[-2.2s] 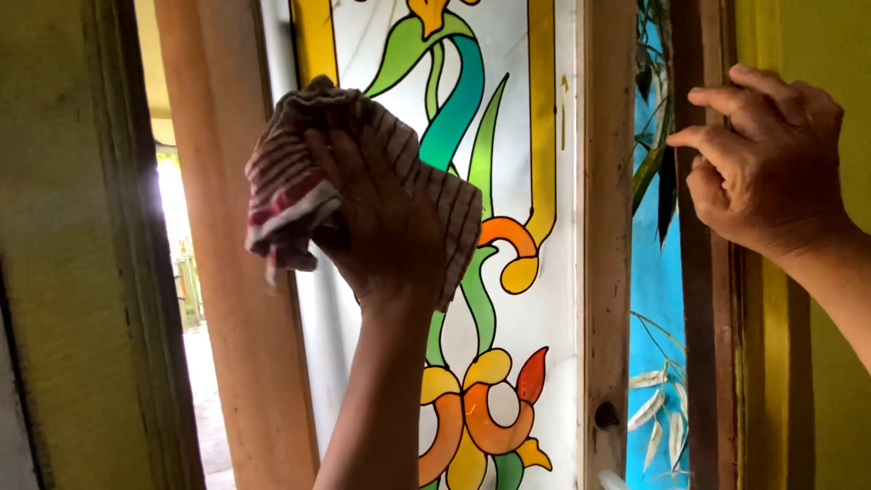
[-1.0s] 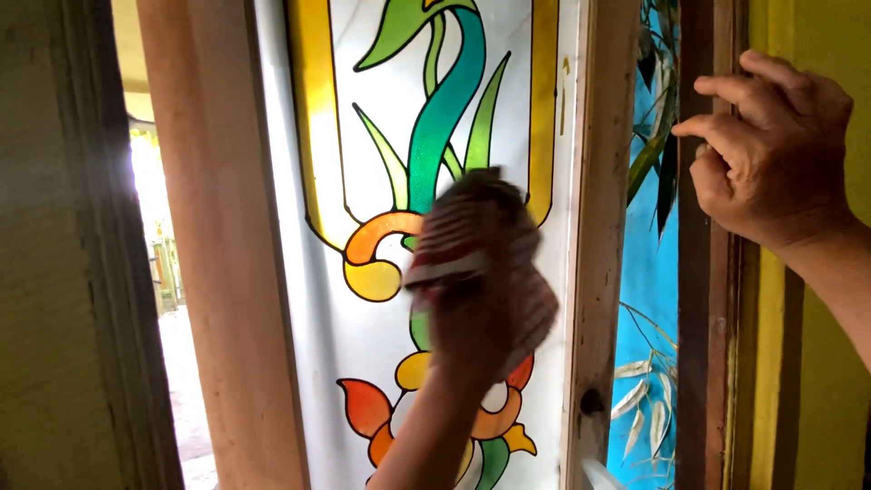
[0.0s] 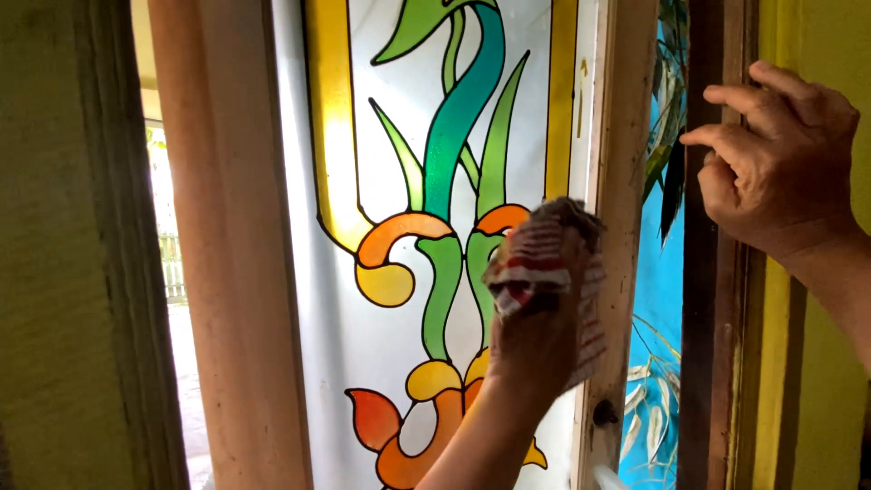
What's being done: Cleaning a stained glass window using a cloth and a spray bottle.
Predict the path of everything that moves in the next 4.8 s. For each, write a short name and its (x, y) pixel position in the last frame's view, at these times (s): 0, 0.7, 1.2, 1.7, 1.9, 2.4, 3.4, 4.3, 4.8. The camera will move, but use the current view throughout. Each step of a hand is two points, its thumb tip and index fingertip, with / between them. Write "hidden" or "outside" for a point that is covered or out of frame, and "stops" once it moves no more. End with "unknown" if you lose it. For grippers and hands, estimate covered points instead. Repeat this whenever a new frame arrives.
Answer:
red and white striped cloth: (547, 279) (422, 270) (517, 279) (481, 314) (467, 292) (478, 280) (482, 268) (418, 268) (516, 315)
left hand: (565, 305)/(571, 240) (490, 273)/(445, 220) (548, 290)/(528, 230) (524, 335)/(501, 272) (516, 304)/(487, 244) (531, 297)/(499, 235) (531, 289)/(503, 224) (491, 287)/(455, 224) (554, 332)/(525, 266)

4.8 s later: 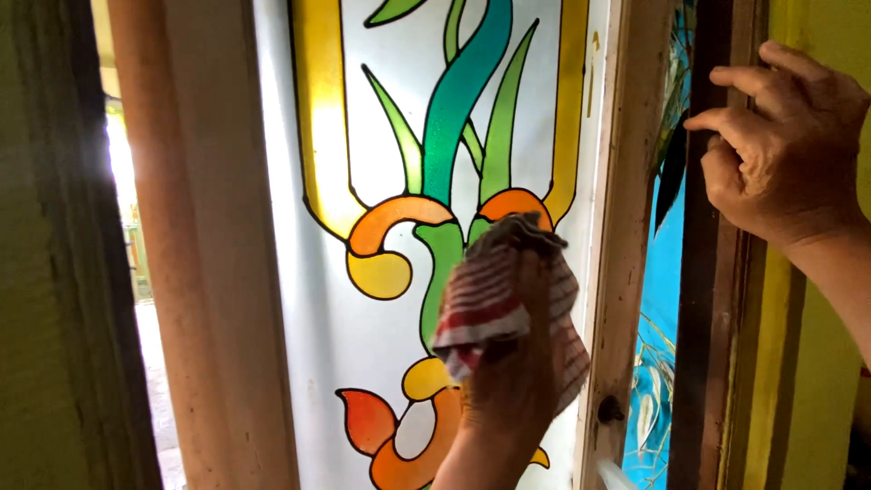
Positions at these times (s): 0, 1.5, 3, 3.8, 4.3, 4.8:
red and white striped cloth: (512, 306) (533, 326) (444, 271) (534, 316) (372, 253) (519, 249)
left hand: (551, 324)/(522, 255) (563, 342)/(558, 278) (473, 292)/(481, 228) (559, 348)/(554, 286) (480, 264)/(427, 195) (570, 272)/(548, 211)

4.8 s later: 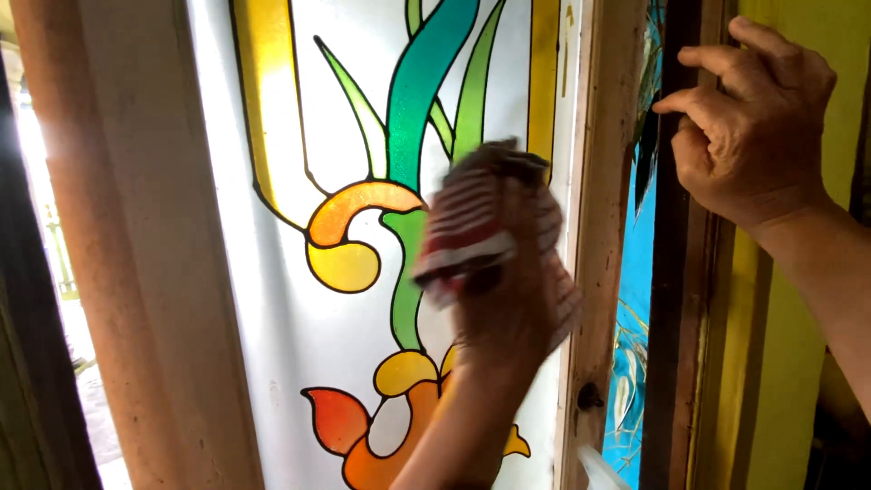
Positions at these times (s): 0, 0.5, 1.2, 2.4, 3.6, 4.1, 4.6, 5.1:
red and white striped cloth: (494, 238) (518, 259) (412, 187) (358, 221) (350, 264) (517, 280) (436, 253) (450, 262)
left hand: (546, 260)/(522, 198) (549, 277)/(535, 203) (492, 207)/(436, 133) (456, 234)/(392, 159) (449, 268)/(379, 198) (549, 286)/(535, 233) (489, 269)/(464, 202) (517, 274)/(474, 210)

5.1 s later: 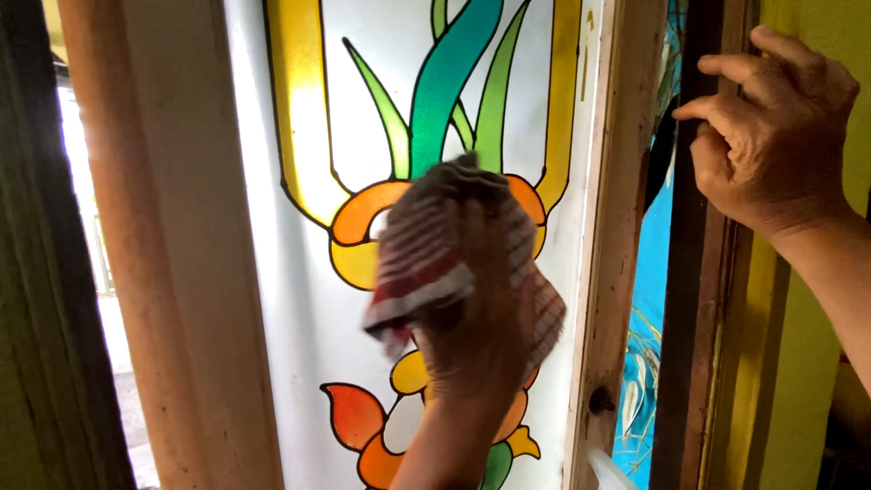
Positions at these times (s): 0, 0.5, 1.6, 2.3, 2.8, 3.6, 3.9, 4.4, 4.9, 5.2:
red and white striped cloth: (460, 261) (519, 300) (541, 297) (435, 246) (541, 314) (505, 220) (557, 247) (339, 115) (527, 230) (547, 267)
left hand: (525, 274)/(484, 210) (540, 324)/(550, 262) (556, 304)/(553, 243) (515, 258)/(461, 188) (573, 345)/(564, 271) (567, 251)/(534, 171) (598, 273)/(584, 193) (449, 127)/(383, 25) (560, 256)/(549, 182) (564, 310)/(567, 237)

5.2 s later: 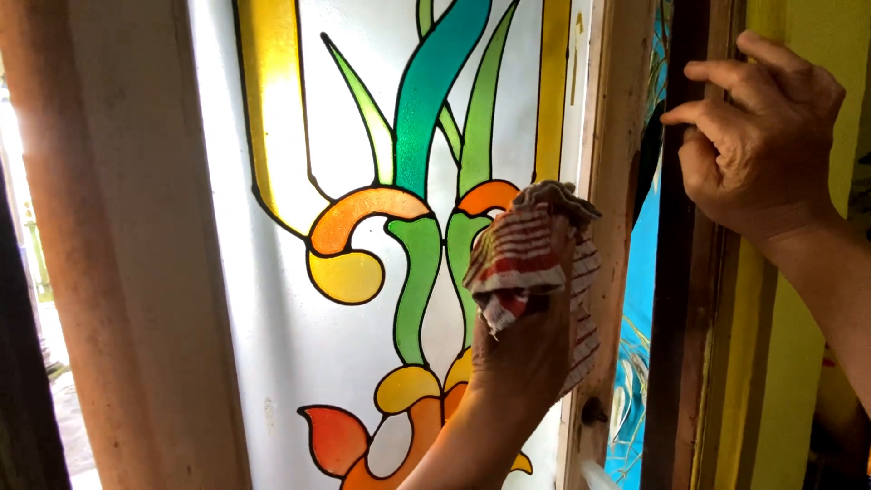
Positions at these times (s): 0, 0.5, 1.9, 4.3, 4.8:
red and white striped cloth: (535, 272) (409, 288) (429, 328) (435, 384) (433, 355)
left hand: (552, 316)/(554, 242) (491, 287)/(433, 229) (495, 339)/(451, 275) (508, 383)/(455, 319) (502, 357)/(454, 298)

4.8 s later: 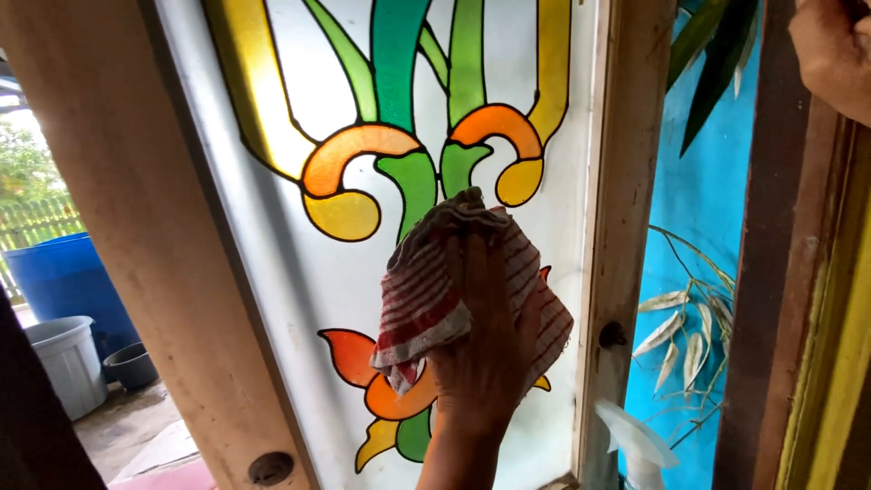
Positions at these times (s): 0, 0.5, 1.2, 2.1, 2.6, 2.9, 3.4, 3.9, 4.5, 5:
red and white striped cloth: (465, 293) (506, 357) (464, 251) (495, 222) (385, 181) (367, 184) (493, 217) (545, 250) (418, 241) (533, 258)
left hand: (531, 293)/(481, 242) (540, 320)/(524, 268) (532, 257)/(482, 191) (559, 237)/(514, 165) (484, 189)/(404, 119) (464, 191)/(383, 125) (554, 232)/(514, 161) (585, 276)/(570, 191) (493, 236)/(434, 187) (580, 271)/(549, 197)

